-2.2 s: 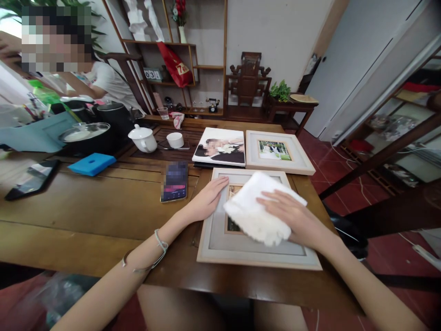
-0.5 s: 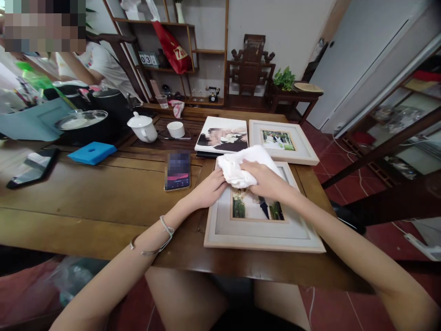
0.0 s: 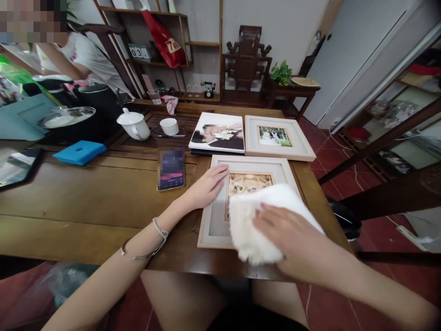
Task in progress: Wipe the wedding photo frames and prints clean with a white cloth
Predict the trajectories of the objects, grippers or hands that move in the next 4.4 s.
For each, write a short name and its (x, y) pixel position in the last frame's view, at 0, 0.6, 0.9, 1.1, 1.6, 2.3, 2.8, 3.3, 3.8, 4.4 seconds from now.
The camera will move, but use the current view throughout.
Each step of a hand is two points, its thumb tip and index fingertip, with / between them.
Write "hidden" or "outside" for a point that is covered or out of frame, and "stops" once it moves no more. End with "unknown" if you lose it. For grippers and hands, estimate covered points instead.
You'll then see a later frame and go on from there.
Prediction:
white cleaning cloth: (269, 221) (280, 180) (243, 242) (274, 190) (244, 249) (280, 173) (253, 243) (263, 218) (247, 233) (261, 185)
right hand: (274, 245)/(252, 224) (281, 203)/(263, 187) (260, 269)/(239, 253) (282, 208)/(263, 193) (260, 272)/(242, 258) (288, 193)/(272, 182) (267, 276)/(247, 255) (284, 233)/(254, 228) (266, 252)/(238, 237) (271, 209)/(248, 195)

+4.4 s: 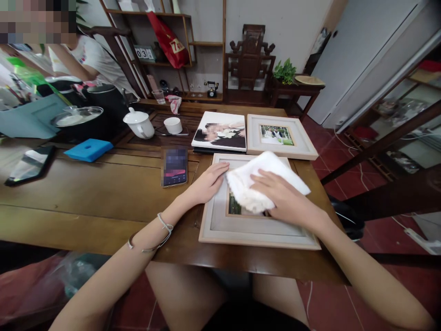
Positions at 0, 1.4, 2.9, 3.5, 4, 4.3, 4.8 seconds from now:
white cleaning cloth: (262, 182) (282, 167) (234, 227) (244, 217) (283, 171) (290, 181) (277, 171)
right hand: (271, 206)/(249, 192) (280, 183)/(268, 170) (247, 262)/(225, 239) (260, 241)/(241, 234) (297, 188)/(276, 178) (299, 202)/(282, 197) (285, 187)/(269, 176)

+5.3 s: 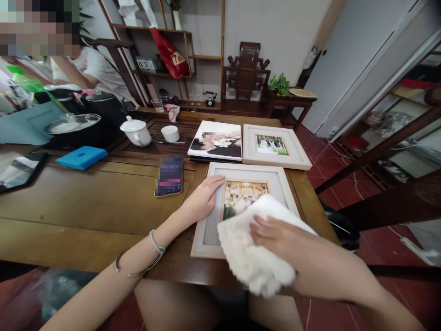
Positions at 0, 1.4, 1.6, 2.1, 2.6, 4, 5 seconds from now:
white cleaning cloth: (260, 243) (253, 190) (240, 246) (246, 215) (250, 227) (257, 254) (262, 187)
left hand: (213, 191)/(227, 181) (213, 191)/(227, 181) (213, 191)/(227, 180) (214, 191)/(227, 181) (221, 190)/(228, 181) (219, 193)/(227, 180) (218, 193)/(228, 181)
right hand: (277, 262)/(247, 240) (273, 209)/(248, 198) (264, 255)/(235, 253) (269, 228)/(241, 218) (272, 237)/(246, 233) (284, 274)/(250, 264) (273, 203)/(257, 194)

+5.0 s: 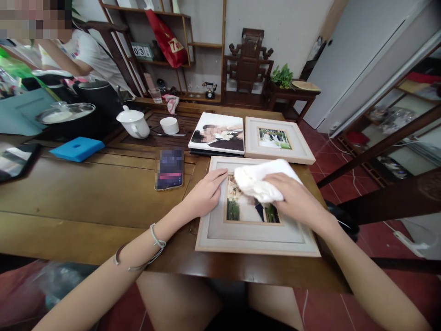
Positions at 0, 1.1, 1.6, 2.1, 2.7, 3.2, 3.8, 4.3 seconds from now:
white cleaning cloth: (265, 181) (291, 213) (232, 239) (277, 169) (260, 198) (256, 235) (233, 157) (284, 165)
right hand: (276, 198)/(260, 188) (311, 237)/(276, 214) (251, 269)/(229, 246) (293, 190)/(274, 169) (278, 220)/(250, 204) (274, 262)/(248, 256) (236, 173)/(227, 166) (284, 180)/(273, 171)

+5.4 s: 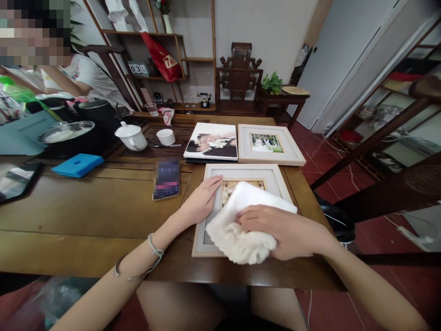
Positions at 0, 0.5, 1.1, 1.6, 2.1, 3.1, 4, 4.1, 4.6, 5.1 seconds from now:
white cleaning cloth: (247, 222) (272, 172) (257, 199) (271, 217) (251, 217) (261, 233) (251, 216) (254, 196) (231, 245) (240, 161)
right hand: (262, 240)/(242, 238) (275, 191)/(262, 181) (265, 217)/(257, 216) (280, 230)/(266, 230) (271, 236)/(243, 227) (290, 251)/(255, 235) (266, 239)/(244, 224) (260, 218)/(244, 203) (256, 260)/(225, 243) (247, 174)/(233, 170)

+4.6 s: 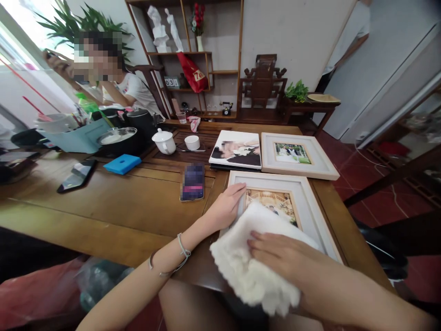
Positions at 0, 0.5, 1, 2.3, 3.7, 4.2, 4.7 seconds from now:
white cleaning cloth: (256, 257) (266, 171) (295, 181) (300, 269) hidden (323, 235) (267, 219)
right hand: (285, 279)/(250, 255) (273, 184)/(258, 179) (301, 197)/(283, 185) (333, 286)/(289, 269) unknown

